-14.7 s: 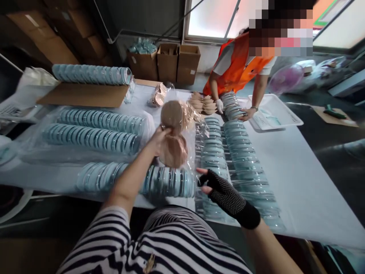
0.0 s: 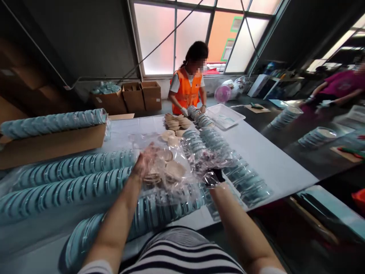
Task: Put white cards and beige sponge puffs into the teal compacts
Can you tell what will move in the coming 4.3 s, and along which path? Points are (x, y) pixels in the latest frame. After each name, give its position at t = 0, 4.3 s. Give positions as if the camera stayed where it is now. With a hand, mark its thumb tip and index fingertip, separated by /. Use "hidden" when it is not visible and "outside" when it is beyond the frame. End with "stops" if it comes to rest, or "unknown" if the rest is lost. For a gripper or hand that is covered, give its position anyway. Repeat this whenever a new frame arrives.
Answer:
left hand: (145, 149)/(155, 145) outside

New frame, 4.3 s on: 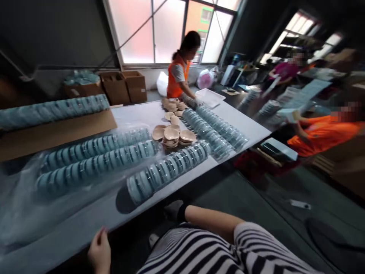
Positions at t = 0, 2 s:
left hand: (107, 220)/(108, 220) (257, 179)/(257, 179)
right hand: (171, 209)/(173, 214) (268, 182)/(262, 182)

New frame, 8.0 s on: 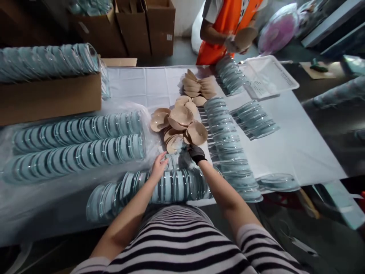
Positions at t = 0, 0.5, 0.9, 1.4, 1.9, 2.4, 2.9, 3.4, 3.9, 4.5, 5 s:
small white card: (182, 152) (176, 142) (178, 164) (207, 151) (208, 171) (208, 197) (208, 233) (233, 194) (229, 205) (188, 222) hidden
beige teardrop sponge puff: (197, 132) (197, 132) (197, 132) (199, 135) (203, 138) (199, 197) (190, 213) (198, 224) (192, 218) (192, 207) (233, 214)
beige teardrop sponge puff: hidden hidden hidden hidden hidden (204, 162) (200, 203) (221, 199) (219, 200) (199, 199) (238, 211)
left hand: (167, 160)/(166, 153) (170, 162)/(164, 153) (177, 162)/(175, 165) (201, 126)/(202, 126) (202, 142)/(208, 135) (199, 175)/(210, 173) (191, 179)/(205, 181) (205, 189)/(217, 204) (202, 190)/(213, 191) (193, 178)/(203, 190) (219, 195)/(219, 193)
right hand: (188, 149)/(187, 148) (177, 146)/(177, 145) (182, 158)/(181, 162) (212, 149)/(210, 151) (209, 141)/(208, 138) (216, 156)/(211, 151) (201, 236)/(199, 211) (235, 198)/(227, 187) (234, 209)/(229, 190) (192, 231)/(202, 201) (240, 225)/(242, 213)

